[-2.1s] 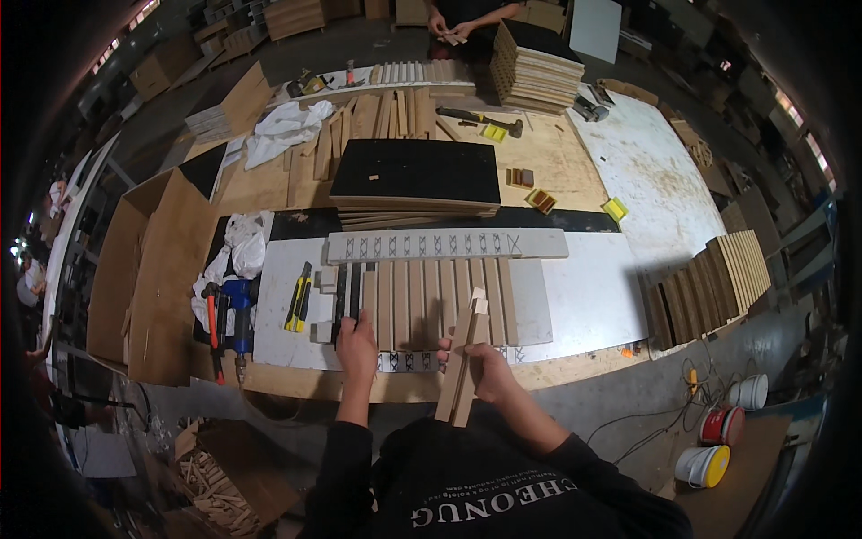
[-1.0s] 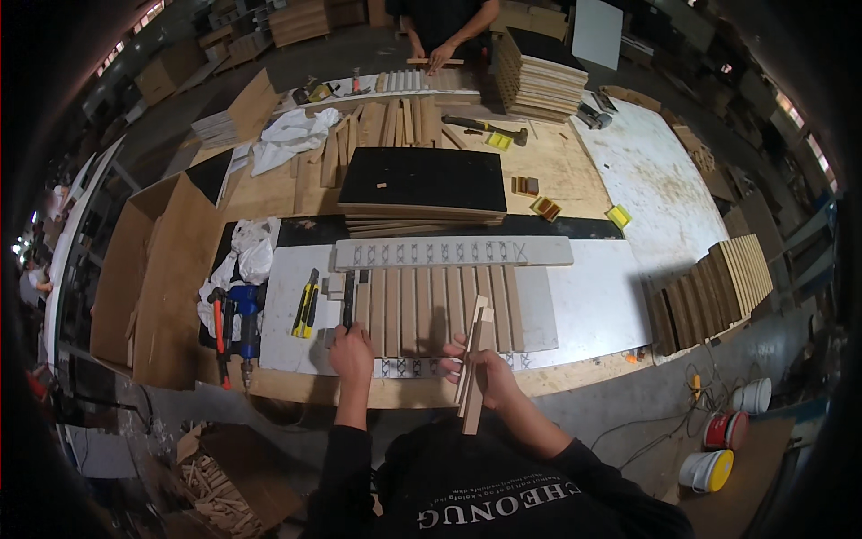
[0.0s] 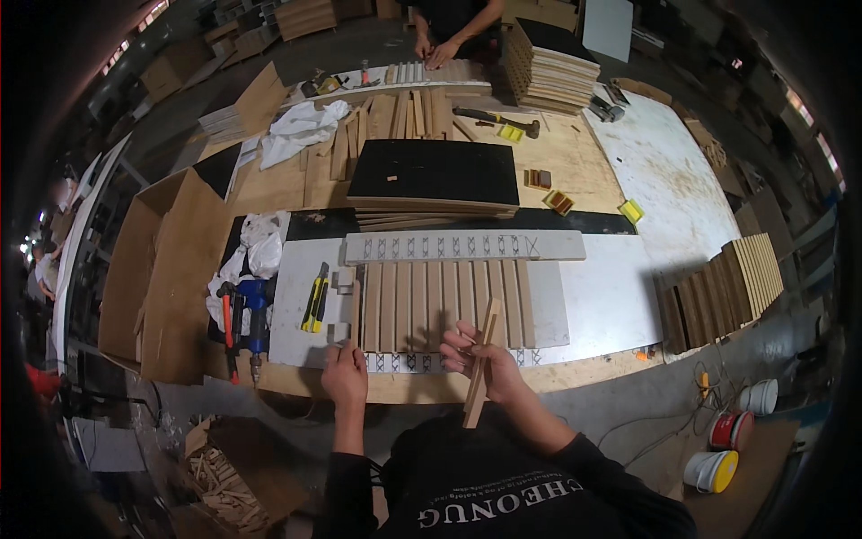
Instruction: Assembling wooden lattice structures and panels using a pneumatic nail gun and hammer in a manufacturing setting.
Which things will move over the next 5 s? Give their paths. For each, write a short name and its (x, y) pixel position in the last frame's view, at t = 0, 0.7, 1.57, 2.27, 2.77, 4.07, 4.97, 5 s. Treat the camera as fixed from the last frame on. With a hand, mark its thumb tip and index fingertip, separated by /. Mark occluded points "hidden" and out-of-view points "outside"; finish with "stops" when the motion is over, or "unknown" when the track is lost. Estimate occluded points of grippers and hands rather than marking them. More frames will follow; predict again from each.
bundle of wooden slats: (482, 364) (489, 364) (449, 346) hidden hidden hidden (292, 313) (292, 313)
left hand: (357, 352)/(352, 343) (360, 322)/(355, 316) (442, 376)/(429, 344) (431, 306)/(422, 288) (664, 309)/(662, 290) (711, 216)/(693, 209) (512, 116)/(524, 121) (507, 109)/(517, 117)
right hand: (474, 350)/(459, 326) (481, 352)/(467, 328) (457, 344)/(442, 332) (565, 376)/(555, 363) (679, 370)/(674, 360) (701, 330)/(725, 320) (685, 492)/(675, 487) (670, 488)/(660, 479)

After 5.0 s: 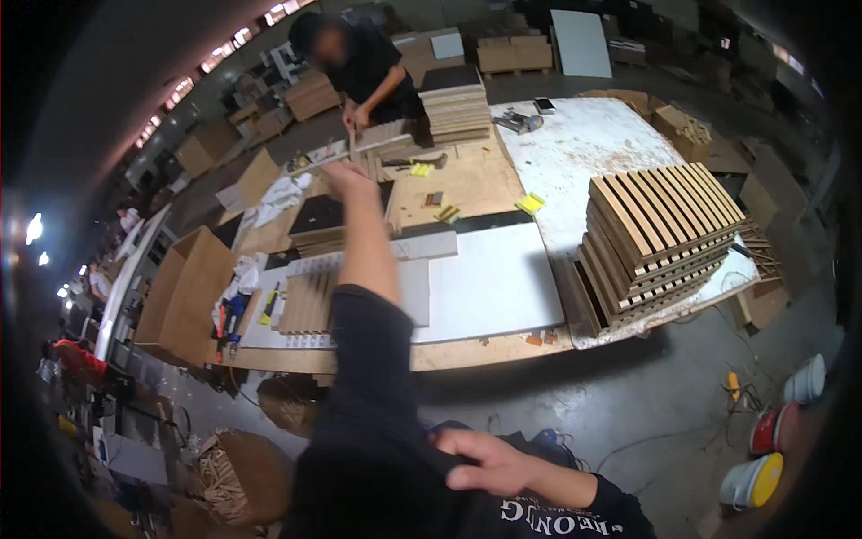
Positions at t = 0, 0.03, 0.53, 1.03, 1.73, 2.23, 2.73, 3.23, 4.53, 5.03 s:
left hand: (327, 162)/(341, 162) (313, 160)/(327, 162) (336, 347)/(330, 322) (341, 352)/(338, 327) (448, 377)/(460, 368) (548, 289)/(548, 281) (563, 266)/(557, 258) (561, 278)/(554, 267) (563, 331)/(595, 308) (567, 327)/(602, 300)
right hand: (445, 480)/(440, 470) (429, 465)/(421, 449) (383, 335)/(400, 304) (402, 358)/(419, 325) (466, 507)/(479, 503) unknown

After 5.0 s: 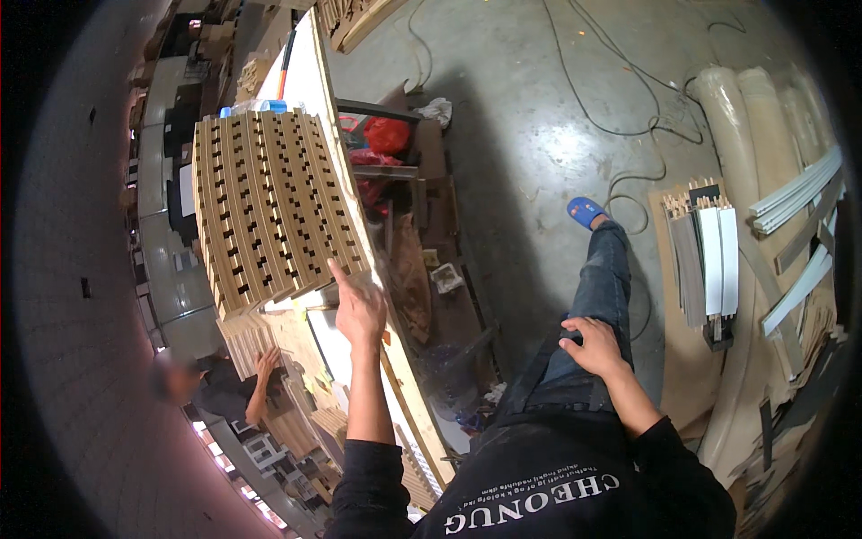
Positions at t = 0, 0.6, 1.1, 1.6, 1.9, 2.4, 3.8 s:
left hand: (372, 292)/(331, 262) (360, 299)/(317, 271) (346, 300)/(300, 276) (328, 300)/(282, 278) (327, 304)/(277, 282) (314, 311)/(267, 290) (261, 340)/(251, 338)
right hand: (565, 342)/(567, 324) (568, 340)/(571, 320) (567, 337)/(571, 318) (563, 335)/(567, 317) (561, 334)/(564, 316) (556, 332)/(560, 316) (492, 204)/(490, 190)

